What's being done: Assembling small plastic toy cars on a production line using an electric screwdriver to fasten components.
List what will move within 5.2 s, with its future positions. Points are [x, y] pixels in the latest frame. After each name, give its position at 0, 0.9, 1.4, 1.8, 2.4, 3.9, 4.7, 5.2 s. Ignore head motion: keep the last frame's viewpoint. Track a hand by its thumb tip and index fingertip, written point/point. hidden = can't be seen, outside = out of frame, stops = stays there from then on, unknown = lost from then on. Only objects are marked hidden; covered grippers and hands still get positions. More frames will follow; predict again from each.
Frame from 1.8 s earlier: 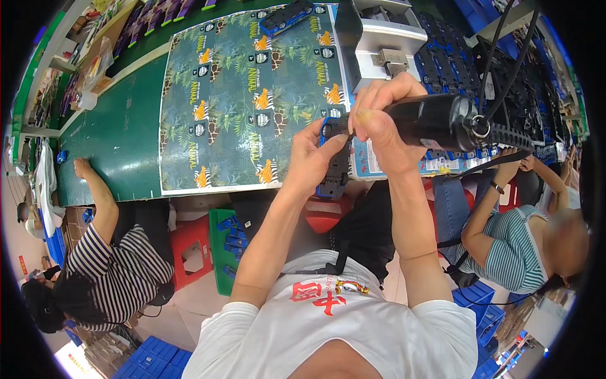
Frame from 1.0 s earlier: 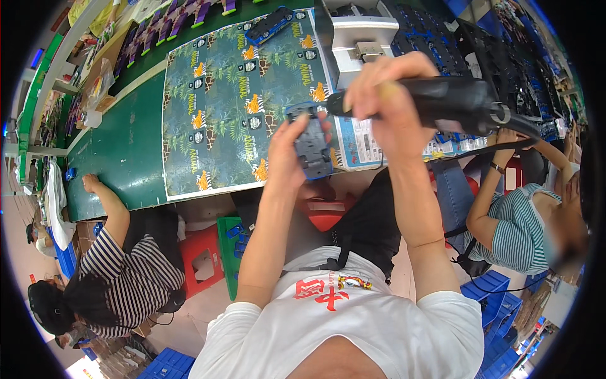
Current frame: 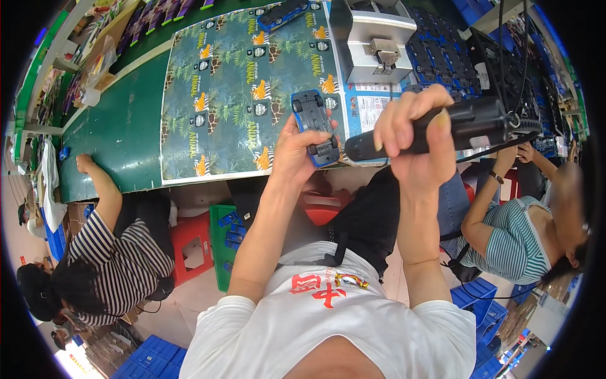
black electric screwdriver: [436, 130] [402, 149] [422, 162] [446, 160] [448, 169] [458, 78] [422, 109] [431, 117]
blue toy car: [315, 128] [314, 130] [317, 132] [282, 101] [97, 142] stops
blue toy car: hidden [415, 107] [415, 107] [415, 107] [415, 107] [343, 139] [340, 144] [345, 144]
left hand: [326, 138]/[318, 105] [325, 137]/[321, 110] [313, 121]/[319, 107] [310, 123]/[295, 76] [327, 132]/[318, 113] [346, 119]/[343, 113] [353, 126]/[351, 117] [351, 126]/[349, 116]
right hand: [447, 121]/[414, 114] [340, 175]/[356, 148] [383, 186]/[375, 151] [462, 168]/[442, 143] [457, 174]/[439, 155] [465, 51]/[442, 58] [368, 105]/[383, 96] [376, 110]/[386, 98]

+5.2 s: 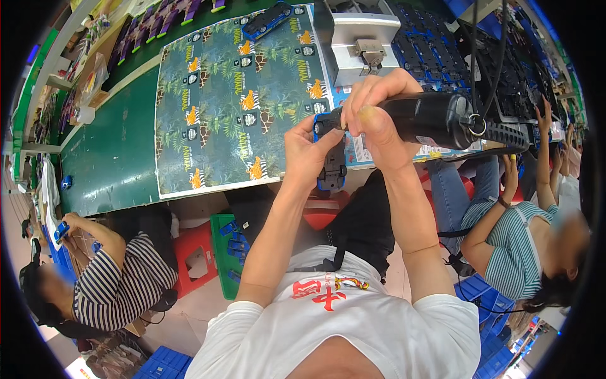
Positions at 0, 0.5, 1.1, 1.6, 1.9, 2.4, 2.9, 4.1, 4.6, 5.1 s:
black electric screwdriver: [417, 117] [440, 39] [434, 103] [410, 131] [405, 132] [408, 145] [454, 163] [497, 218] [500, 142] [425, 33]
blue toy car: [329, 152] [314, 138] [308, 137] [307, 139] [309, 137] [309, 137] [292, 94] [85, 175] stops
blue toy car: [425, 105] [425, 105] [425, 105] [425, 105] [425, 105] [425, 105] [425, 105] [440, 107] [349, 143] [331, 142]
left hand: [340, 130]/[338, 120] [317, 135]/[314, 109] [325, 136]/[309, 101] [322, 136]/[309, 104] [319, 134]/[312, 107] [317, 133]/[311, 107] [318, 113]/[302, 76] [440, 112]/[410, 95] [324, 106]/[333, 108] [335, 119]/[338, 117]
right hand: [357, 115]/[369, 101] [439, 18]/[436, 27] [442, 74]/[419, 82] [364, 137]/[368, 133] [344, 151]/[361, 141] [356, 163]/[362, 145] [462, 177]/[439, 148] [492, 234]/[483, 204] [501, 129]/[495, 119] [386, 6]/[389, 22]

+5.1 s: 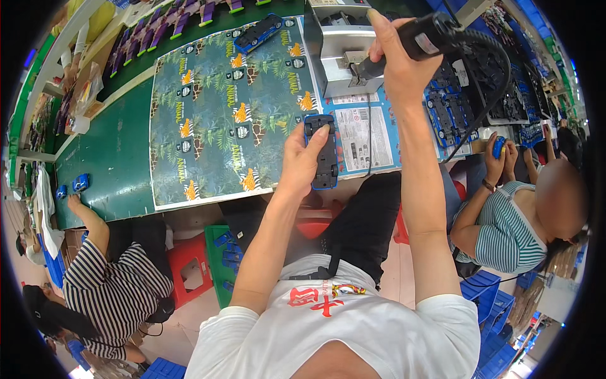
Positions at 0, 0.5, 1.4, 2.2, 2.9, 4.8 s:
black electric screwdriver: [409, 45] [411, 97] [396, 120] [418, 51] [402, 140] [419, 145]
blue toy car: [321, 152] [321, 154] [324, 157] [298, 142] [298, 137] [274, 106]
left hand: [325, 130]/[328, 128] [331, 133]/[333, 127] [332, 139]/[332, 128] [308, 135]/[298, 116] [308, 138]/[289, 105] [281, 130]/[261, 99]
right hand: [372, 20]/[375, 35] [398, 73]/[394, 78] [347, 118]/[361, 111] [393, 24]/[394, 38] [375, 131]/[364, 132] [430, 128]/[422, 132]

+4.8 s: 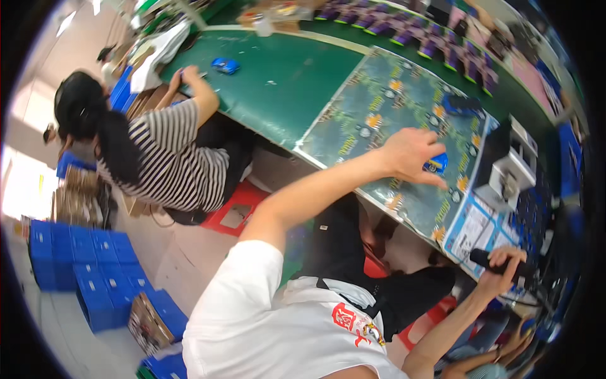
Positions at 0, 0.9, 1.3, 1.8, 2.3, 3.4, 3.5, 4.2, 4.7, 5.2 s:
black electric screwdriver: [502, 264] [504, 313] [506, 326] [509, 315] [541, 224] [540, 201] [531, 217] [524, 230] [527, 231] [553, 181]
blue toy car: [434, 162] [219, 68] stops
blue toy car: hidden [510, 249] [510, 249] [493, 240] [440, 196] [434, 209] [434, 210] [432, 210] [432, 212] [429, 214]
left hand: [436, 185]/[437, 152] [484, 245]/[489, 224] [518, 250]/[506, 232] [502, 233]/[503, 218] [445, 170]/[449, 181] [450, 196]/[452, 191] [450, 199]/[452, 194] [448, 201]/[451, 194] stops
right hand: [515, 258]/[509, 257] [487, 312]/[491, 299] [493, 322]/[494, 313] [515, 316]/[512, 307] [554, 217]/[552, 211] [542, 176]/[537, 184] [548, 201]/[538, 203] [526, 208]/[523, 214] [543, 219]/[534, 219] [572, 169]/[566, 173]

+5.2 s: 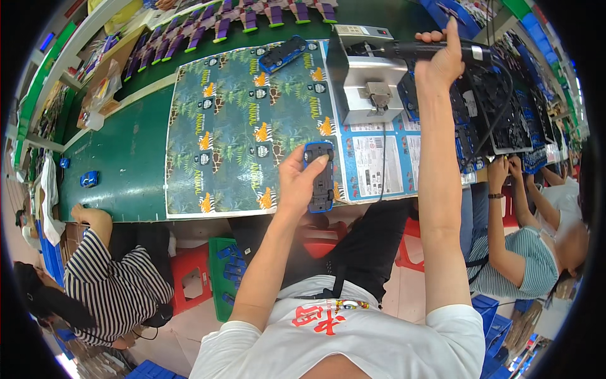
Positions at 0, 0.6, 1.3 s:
black electric screwdriver: [437, 51] [436, 89] [410, 150]
right hand: [454, 24]/[448, 33] [421, 63]/[421, 68] [423, 134]/[401, 131]

